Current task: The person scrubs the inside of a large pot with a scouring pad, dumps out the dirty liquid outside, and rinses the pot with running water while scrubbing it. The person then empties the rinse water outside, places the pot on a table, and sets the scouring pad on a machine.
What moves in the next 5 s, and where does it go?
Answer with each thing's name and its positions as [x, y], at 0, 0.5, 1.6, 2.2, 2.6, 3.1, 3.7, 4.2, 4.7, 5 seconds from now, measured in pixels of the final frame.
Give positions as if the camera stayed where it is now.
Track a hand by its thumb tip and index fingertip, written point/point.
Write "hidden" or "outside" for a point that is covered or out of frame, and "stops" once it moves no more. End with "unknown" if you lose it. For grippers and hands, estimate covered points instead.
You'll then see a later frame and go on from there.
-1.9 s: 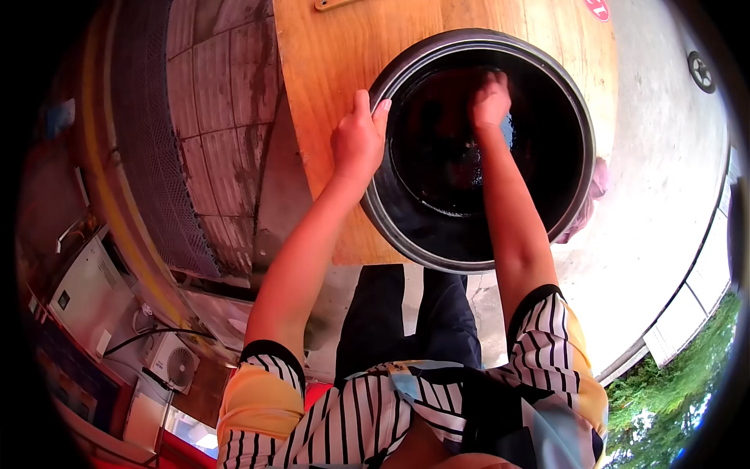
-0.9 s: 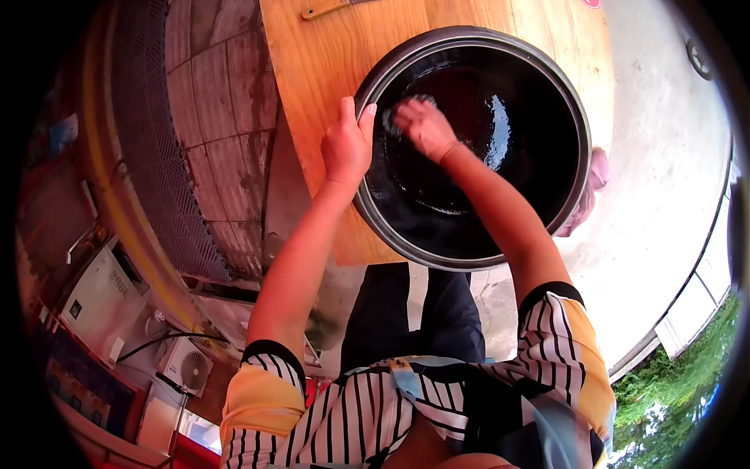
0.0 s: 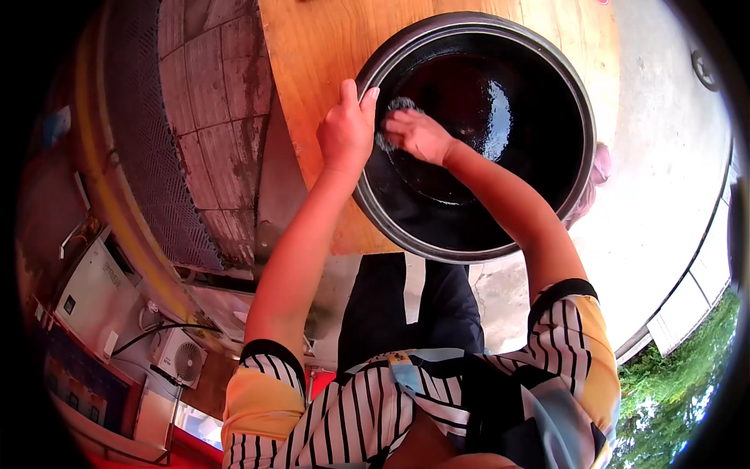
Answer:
large black pot: [473, 137] [474, 137] [470, 147] [472, 149] [466, 153] [464, 152] [477, 143] [480, 128] stops
steel wool scouring pad: [395, 120] [530, 109] [471, 192] [472, 198] [459, 202] [428, 171] [528, 105] [446, 34] [383, 136] [381, 108]
right hand: [407, 153]/[399, 148] [519, 103]/[524, 97] [468, 189]/[473, 183] [467, 203]/[464, 200] [455, 209]/[449, 205] [439, 174]/[426, 169] [517, 102]/[534, 98] [428, 40]/[446, 35] [390, 143]/[387, 129] [379, 137]/[380, 119]

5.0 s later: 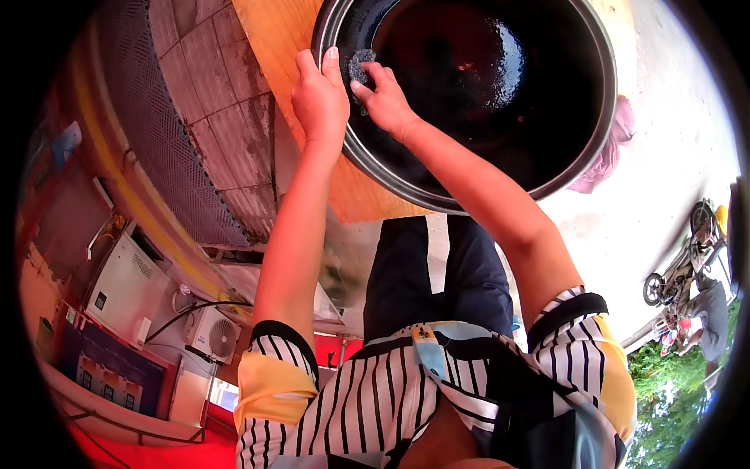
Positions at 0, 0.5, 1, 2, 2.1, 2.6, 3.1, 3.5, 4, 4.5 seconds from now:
large black pot: [466, 80] [464, 81] [461, 80] [467, 70] [465, 66] [462, 67] [454, 64] [456, 61] [462, 62] [472, 77]
steel wool scouring pad: [362, 69] [404, 150] [568, 93] outside outside outside [473, 125] [395, 88] [514, 2] [500, 139]
left hand: [336, 51]/[317, 60] [337, 52]/[318, 65] [337, 51]/[318, 65] [338, 50]/[321, 62] [337, 50]/[321, 61] [336, 53]/[322, 64] [336, 53]/[321, 67] [334, 52]/[320, 63] [320, 54]/[326, 59] [328, 59]/[318, 57]
right hand: [362, 98]/[363, 80] [425, 168]/[415, 158] [560, 114]/[560, 111] outside [395, 6]/outside outside [481, 119]/[472, 110] [390, 92]/[380, 85] [505, 6]/[513, 0] [498, 142]/[500, 136]

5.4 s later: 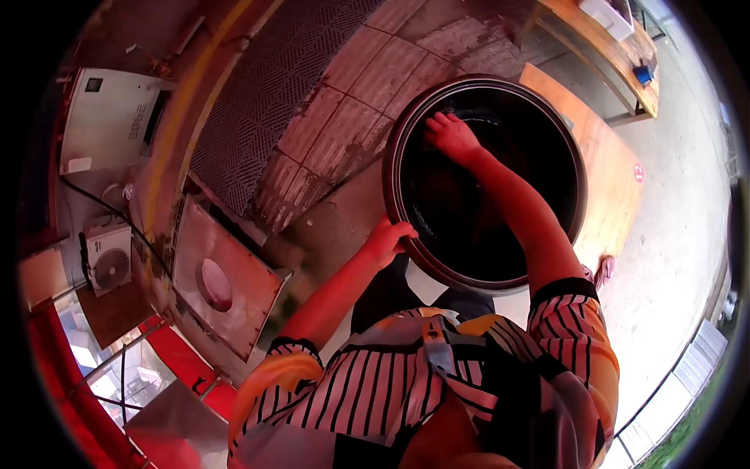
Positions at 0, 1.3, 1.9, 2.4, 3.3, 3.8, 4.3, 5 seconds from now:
large black pot: [485, 184] [172, 75] [167, 20] [158, 11] [164, 11] [180, 19] stops
left hand: [412, 230]/[409, 218] [184, 89]/[179, 90] [165, 33]/[166, 34] [156, 19]/[156, 20] [161, 17]/[161, 21] [174, 29]/[175, 32] [172, 33]/[173, 35] [170, 35]/[170, 38]
right hand: [439, 144]/[434, 140] [189, 1]/[192, 2] unknown

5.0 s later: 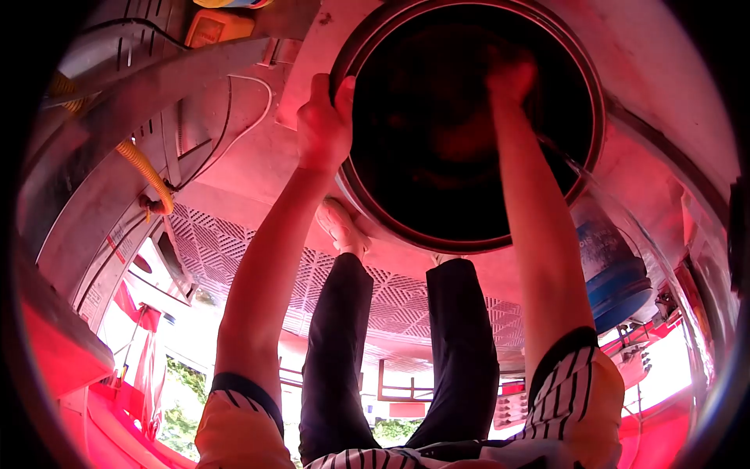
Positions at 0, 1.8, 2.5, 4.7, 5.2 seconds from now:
right hand: [489, 53]/[496, 62] [412, 164]/[414, 148] [510, 42]/[518, 37] [368, 159]/[375, 141] [413, 227]/[410, 204]

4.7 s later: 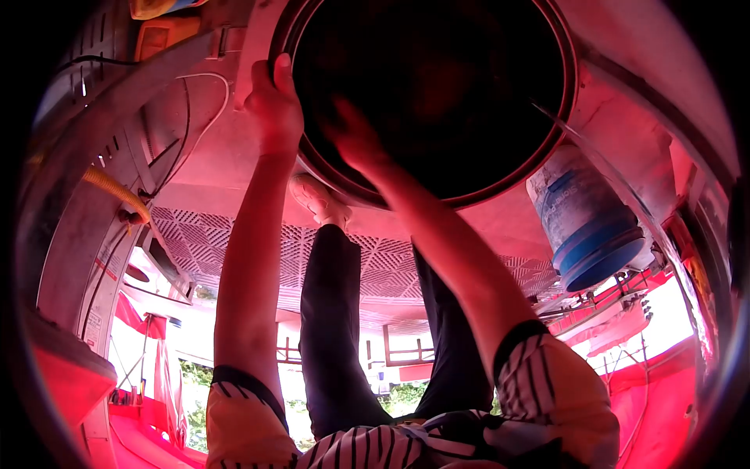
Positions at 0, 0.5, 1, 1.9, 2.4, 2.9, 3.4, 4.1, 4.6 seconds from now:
left hand: [287, 58]/[276, 71] [285, 58]/[277, 72] [286, 58]/[280, 67] [265, 65]/[277, 68] [278, 60]/[279, 74] [293, 58]/[280, 74] [288, 58]/[273, 66] stops
right hand: [326, 131]/[332, 111] [382, 192]/[376, 169] [435, 133]/[426, 118] outside [349, 20]/[343, 8] [418, 137]/[415, 127] [493, 56]/[492, 49] [409, 151]/[395, 144] [432, 194]/[426, 181]

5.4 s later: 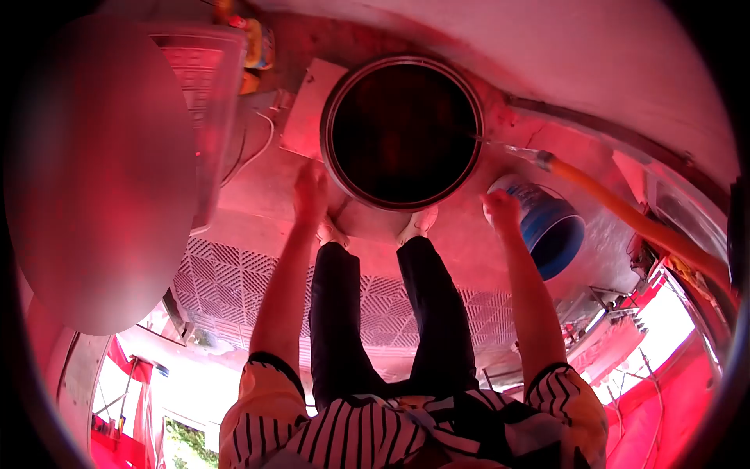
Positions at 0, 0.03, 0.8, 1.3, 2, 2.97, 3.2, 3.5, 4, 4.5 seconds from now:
large black pot: [402, 132] [402, 132] [402, 132] [402, 132] [397, 130] [394, 236] [335, 305] [278, 399] [249, 447] [251, 457]
steel wool scouring pad: hidden hidden hidden hidden hidden [495, 163] [390, 269] [247, 413] [195, 430] [213, 439]
left hand: [322, 171]/[316, 157] [323, 181]/[319, 169] [339, 273]/[327, 244] [356, 238]/[350, 216] [339, 169]/[327, 159] [308, 315]/[299, 301] [290, 373]/[281, 363] [279, 426]/[272, 420] [277, 453]/[273, 450] [276, 464]/[274, 464]
right hand: [483, 193]/[484, 198] [499, 196]/[499, 201] unknown

